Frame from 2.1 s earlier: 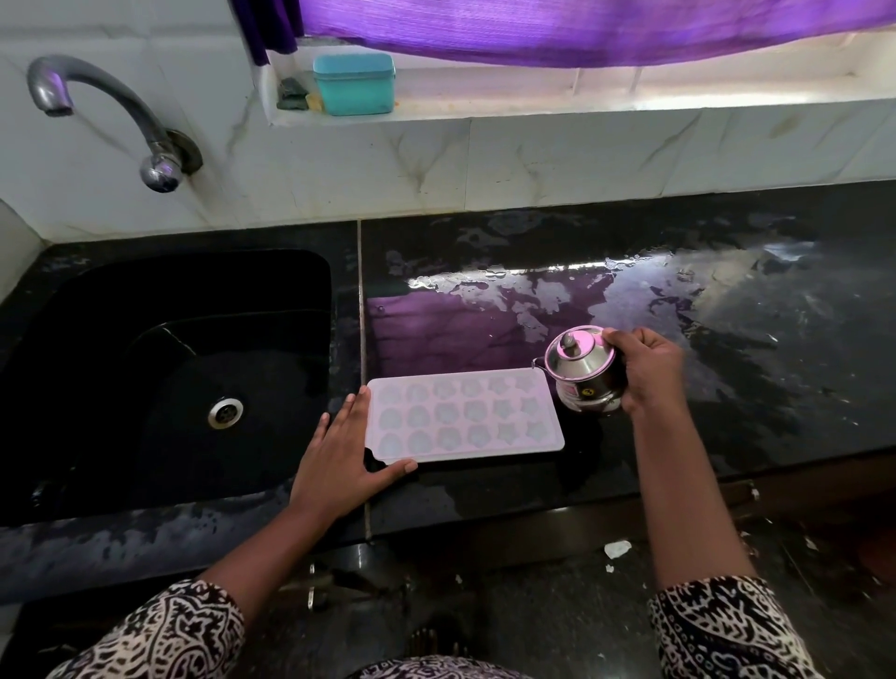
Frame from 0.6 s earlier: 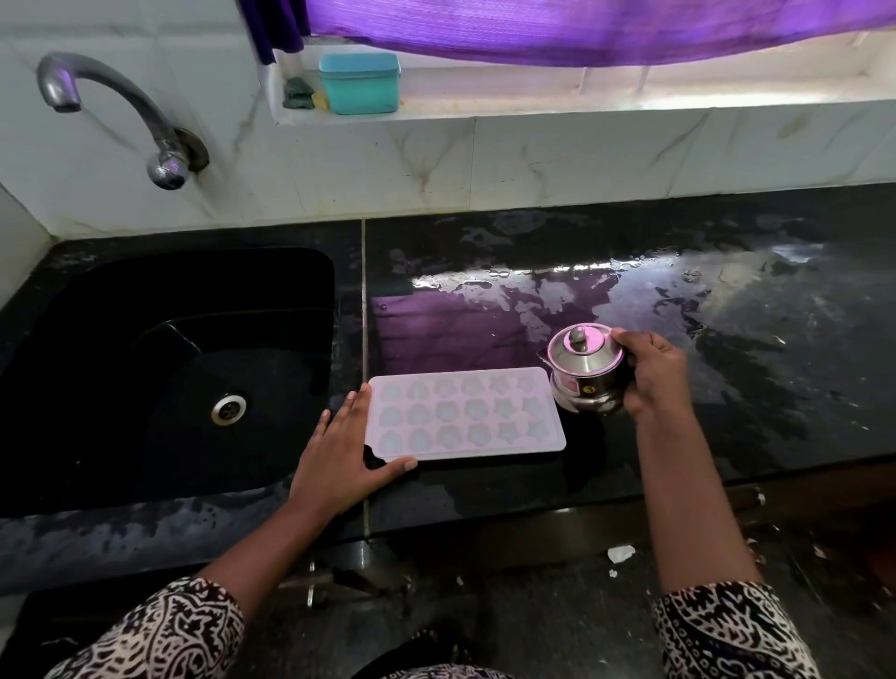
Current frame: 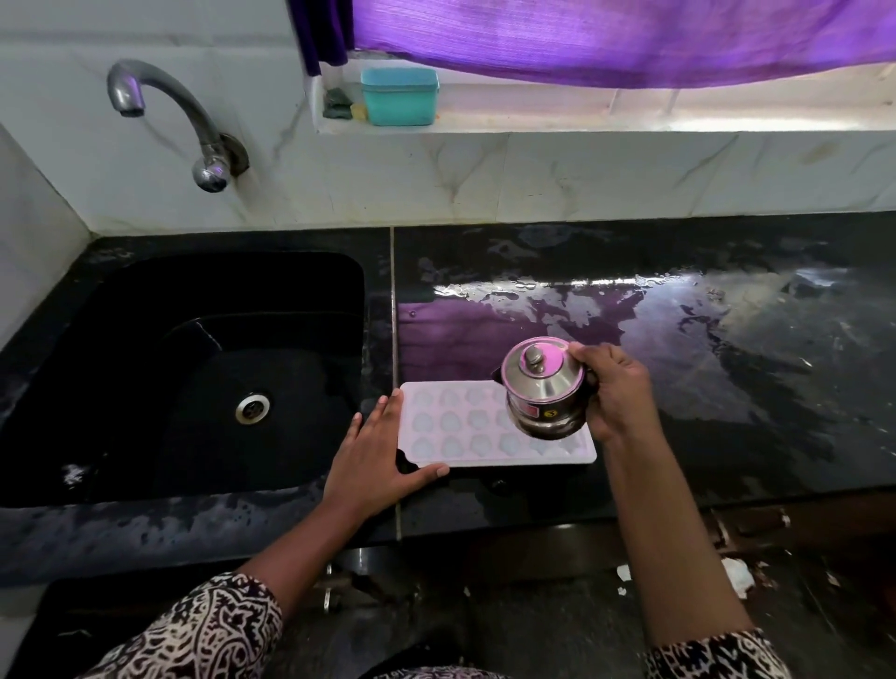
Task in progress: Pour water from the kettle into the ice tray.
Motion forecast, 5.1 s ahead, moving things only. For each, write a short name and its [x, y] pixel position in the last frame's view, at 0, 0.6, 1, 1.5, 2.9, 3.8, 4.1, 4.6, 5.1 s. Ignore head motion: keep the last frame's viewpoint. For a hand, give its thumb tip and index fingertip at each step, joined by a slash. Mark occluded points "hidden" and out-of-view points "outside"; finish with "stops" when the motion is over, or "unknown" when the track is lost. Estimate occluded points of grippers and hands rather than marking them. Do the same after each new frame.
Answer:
small steel kettle with lid: [545, 386] [487, 397] [477, 404] [475, 404] [474, 400] [500, 400] [507, 406] stops
right hand: [567, 347]/[592, 363] [504, 356]/[530, 373] [492, 359]/[518, 376] [490, 359]/[514, 377] [489, 357]/[512, 375] [524, 360]/[542, 377] stops

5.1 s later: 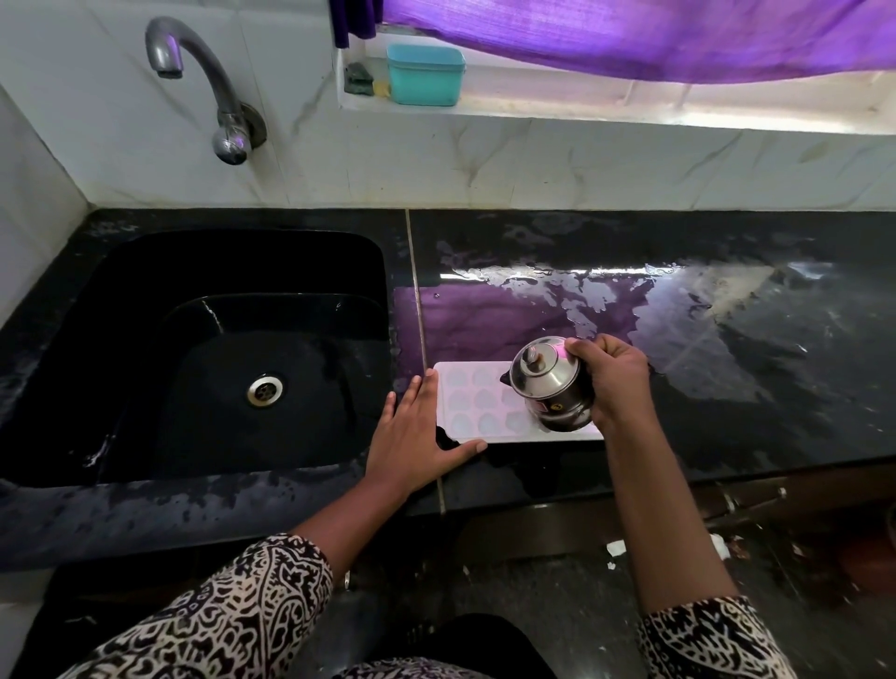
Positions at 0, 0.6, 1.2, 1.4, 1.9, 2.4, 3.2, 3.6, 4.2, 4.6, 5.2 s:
small steel kettle with lid: [552, 382] [551, 379] [550, 382] [551, 381] [571, 385] [577, 388] [581, 388] [581, 388] [581, 386] [581, 387] [586, 381]
right hand: [566, 340]/[593, 358] [564, 338]/[592, 354] [564, 340]/[590, 355] [569, 341]/[594, 357] [591, 346]/[613, 359] [596, 348]/[622, 366] [599, 347]/[621, 365] [599, 346]/[621, 364] [599, 344]/[626, 363] [599, 345]/[624, 363] [607, 344]/[631, 358]

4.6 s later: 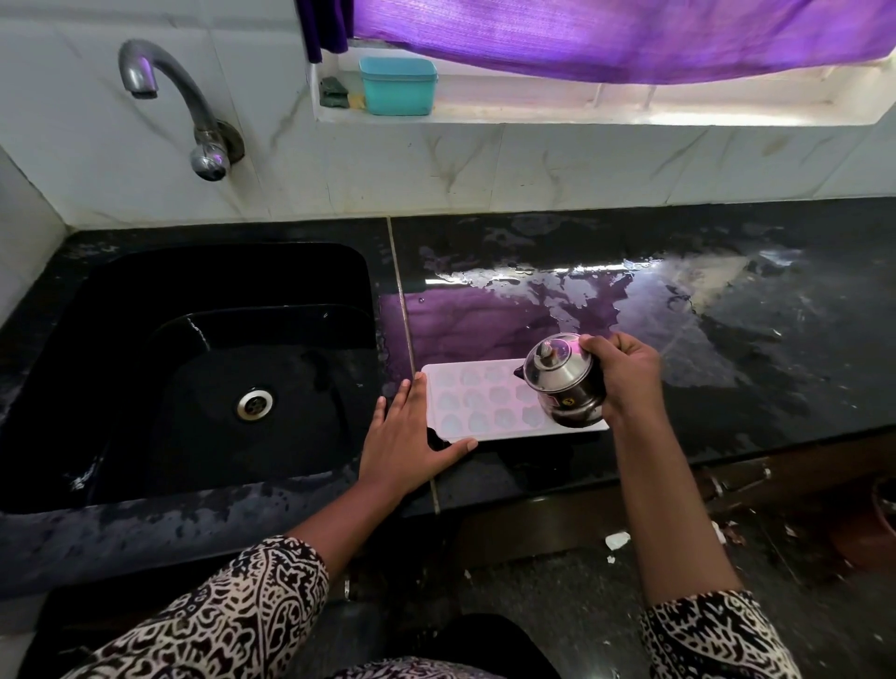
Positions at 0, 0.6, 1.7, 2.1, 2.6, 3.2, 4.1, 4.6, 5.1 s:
small steel kettle with lid: [564, 379] [569, 374] [591, 382] [591, 382] [591, 382] [591, 384] [600, 381] [624, 385] [627, 385]
right hand: [579, 338]/[604, 354] [587, 337]/[610, 348] [611, 343]/[626, 357] [608, 342]/[630, 358] [610, 343]/[628, 357] [609, 345]/[632, 360] [622, 346]/[641, 357] [645, 349]/[672, 364] [644, 346]/[672, 364]

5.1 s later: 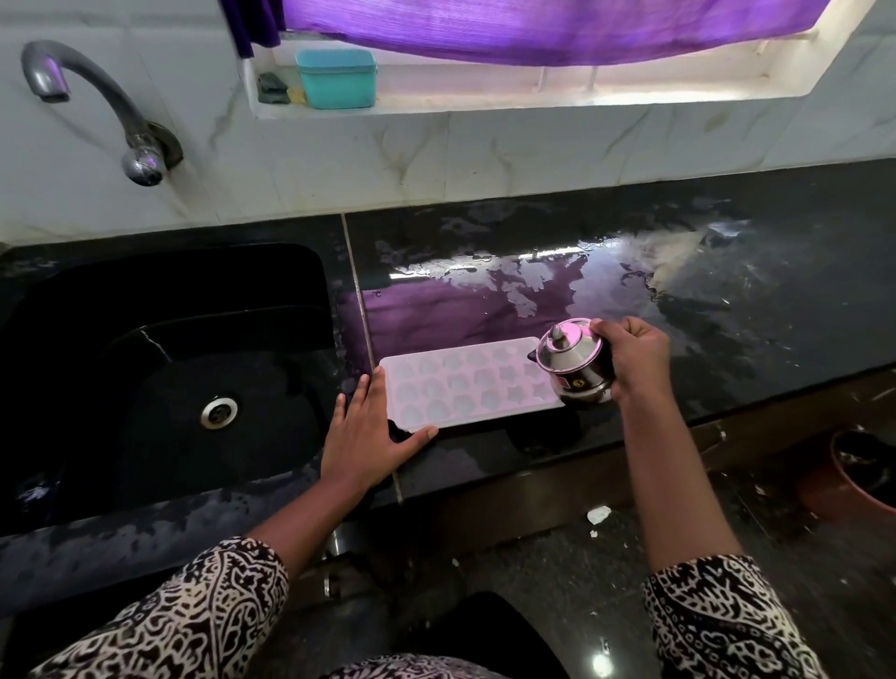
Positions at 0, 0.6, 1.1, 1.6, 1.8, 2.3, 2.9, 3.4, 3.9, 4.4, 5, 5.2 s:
small steel kettle with lid: [575, 361] [574, 352] [571, 352] [568, 348] [567, 348] [575, 347] [590, 352] stops
right hand: [590, 323]/[615, 337] [587, 314]/[610, 328] [582, 313]/[607, 325] [580, 309]/[600, 319] [578, 310]/[601, 322] [594, 311]/[611, 316] [603, 315]/[620, 324] [604, 314]/[621, 324] [602, 315]/[621, 324] [602, 314]/[621, 324] [606, 314]/[626, 324] [610, 312]/[627, 318]

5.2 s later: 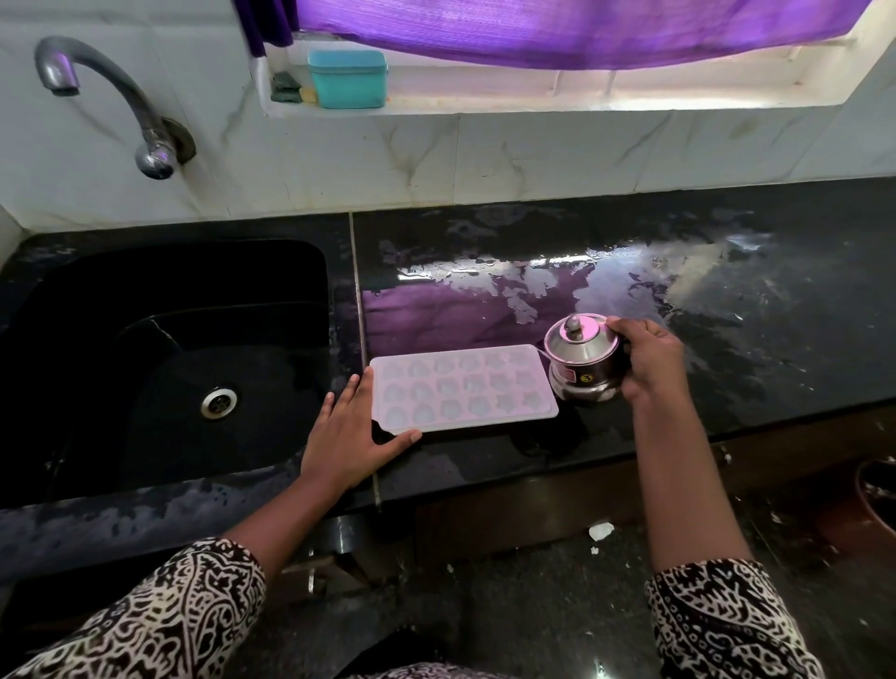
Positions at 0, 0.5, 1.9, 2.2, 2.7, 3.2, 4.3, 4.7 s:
small steel kettle with lid: [584, 357] [510, 366] [447, 381] [445, 380] [447, 380] [447, 380] [449, 378] [472, 378]
right hand: [604, 323]/[621, 330] [527, 325]/[548, 335] [450, 338]/[475, 349] [448, 336]/[473, 349] [449, 337]/[474, 349] [446, 337]/[474, 350] [458, 331]/[489, 344] [480, 334]/[507, 345]

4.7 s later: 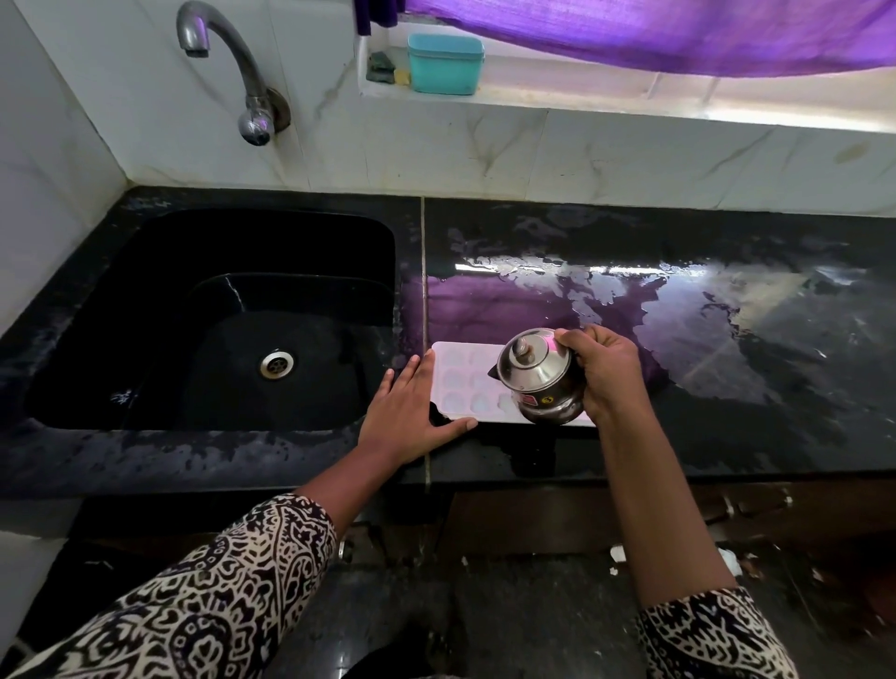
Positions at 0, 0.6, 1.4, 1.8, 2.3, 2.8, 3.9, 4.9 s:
small steel kettle with lid: [540, 375] [540, 378] [544, 378] [541, 376] [542, 376] [542, 376] [544, 377] [574, 384]
right hand: [554, 332]/[583, 347] [552, 337]/[575, 353] [554, 336]/[577, 350] [549, 334]/[574, 347] [551, 331]/[576, 345] [556, 330]/[583, 347] [553, 331]/[576, 345] [588, 338]/[615, 355]

